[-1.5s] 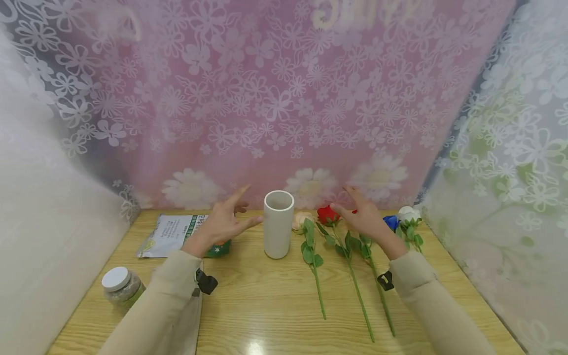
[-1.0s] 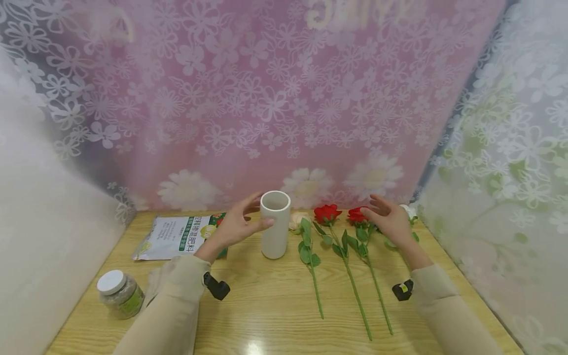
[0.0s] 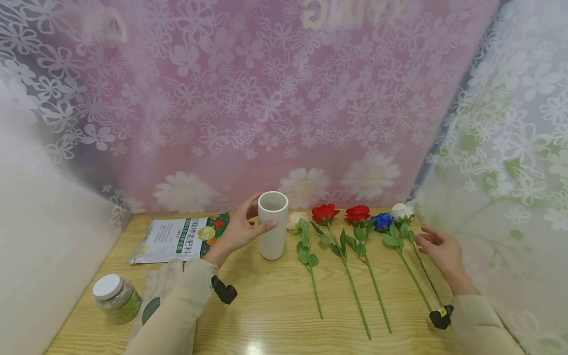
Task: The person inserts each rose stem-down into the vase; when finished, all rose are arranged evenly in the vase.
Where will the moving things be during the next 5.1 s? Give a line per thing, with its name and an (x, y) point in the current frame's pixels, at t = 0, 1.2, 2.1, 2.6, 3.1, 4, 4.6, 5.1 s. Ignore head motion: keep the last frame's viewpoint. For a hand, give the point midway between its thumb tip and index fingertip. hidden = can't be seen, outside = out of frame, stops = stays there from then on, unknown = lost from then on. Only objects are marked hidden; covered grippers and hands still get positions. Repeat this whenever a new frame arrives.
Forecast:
white rose: (414, 247) (413, 246) (414, 231) (400, 209) (375, 197) (366, 176) (358, 168) (339, 168)
right hand: (423, 231) (423, 251) (424, 236) (406, 219) (377, 210) (363, 180) (351, 171) (331, 175)

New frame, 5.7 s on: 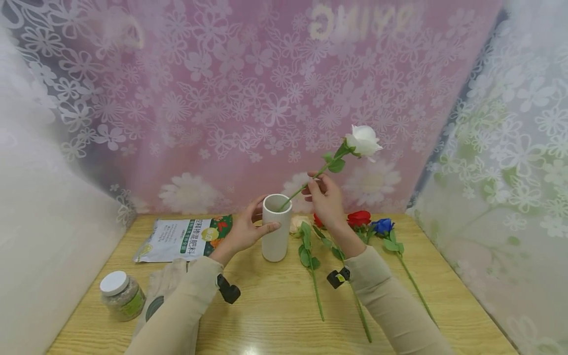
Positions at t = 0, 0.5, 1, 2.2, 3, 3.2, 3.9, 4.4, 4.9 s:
white rose: (325, 168) (310, 168) (299, 170) (281, 177) (276, 176) stops
right hand: (313, 177) (302, 182) (293, 186) (288, 195) (334, 193) (347, 198) (392, 217) (411, 233) (415, 246)

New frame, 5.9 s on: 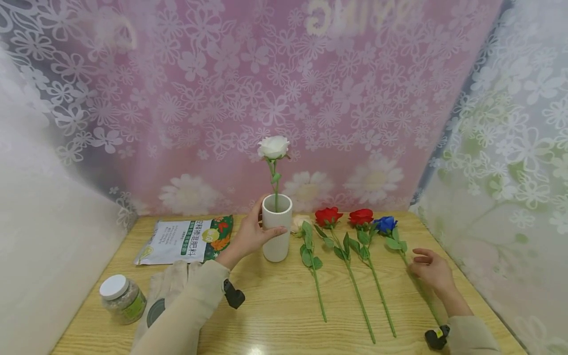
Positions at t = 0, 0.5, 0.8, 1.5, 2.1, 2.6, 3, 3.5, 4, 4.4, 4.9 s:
blue rose: (404, 256) (405, 256) (402, 247) (386, 219) (361, 208) (354, 189) (352, 170) (349, 164) (322, 164) (316, 164) (295, 168)
right hand: (416, 257) (414, 257) (413, 251) (389, 225) (366, 211) (357, 192) (351, 173) (345, 166) (318, 171) (314, 172) (298, 180)

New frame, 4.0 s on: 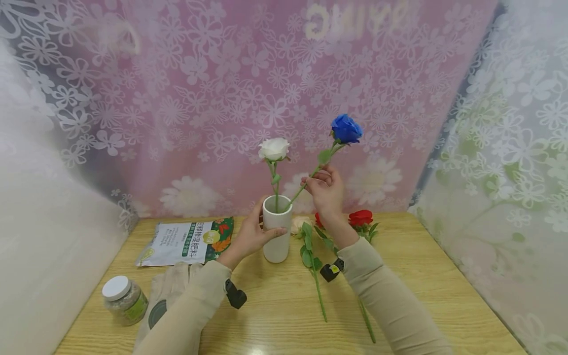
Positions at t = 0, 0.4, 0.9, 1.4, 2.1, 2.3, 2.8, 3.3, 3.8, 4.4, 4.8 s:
blue rose: (321, 165) (316, 165) (295, 169) (287, 177) (285, 182) stops
right hand: (317, 172) (313, 173) (298, 181) (297, 186) (310, 191) (320, 192) (348, 199) (368, 209) (379, 221) (382, 238) (383, 247)

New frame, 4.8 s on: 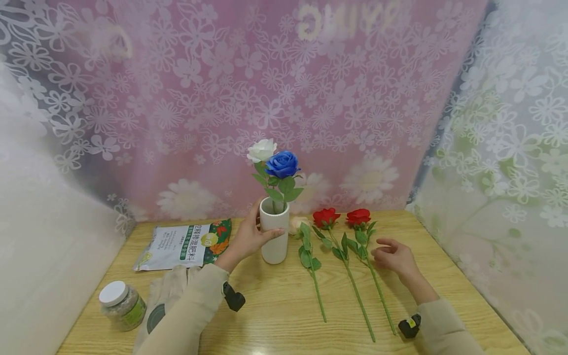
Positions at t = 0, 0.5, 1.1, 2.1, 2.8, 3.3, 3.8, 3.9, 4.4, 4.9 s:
red rose: (367, 259) (367, 259) (369, 262) (368, 260) (366, 250) (356, 231) (349, 212) (349, 209) (353, 187) (353, 168)
right hand: (381, 246) (378, 251) (375, 255) (375, 255) (377, 243) (367, 227) (357, 215) (357, 211) (354, 189) (352, 173)

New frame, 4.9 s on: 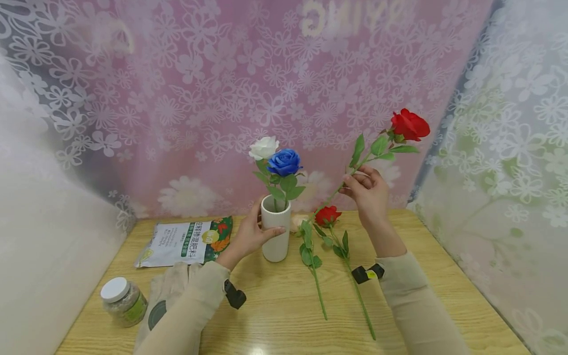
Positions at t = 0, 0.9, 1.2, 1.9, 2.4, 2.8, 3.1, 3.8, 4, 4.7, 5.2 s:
red rose: (359, 166) (348, 165) (336, 167) (305, 173) (301, 172) (300, 170) (296, 175) stops
right hand: (355, 171) (339, 171) (326, 177) (300, 188) (297, 191) (295, 190) (291, 195) (294, 193) (295, 193) (298, 192) (298, 186)

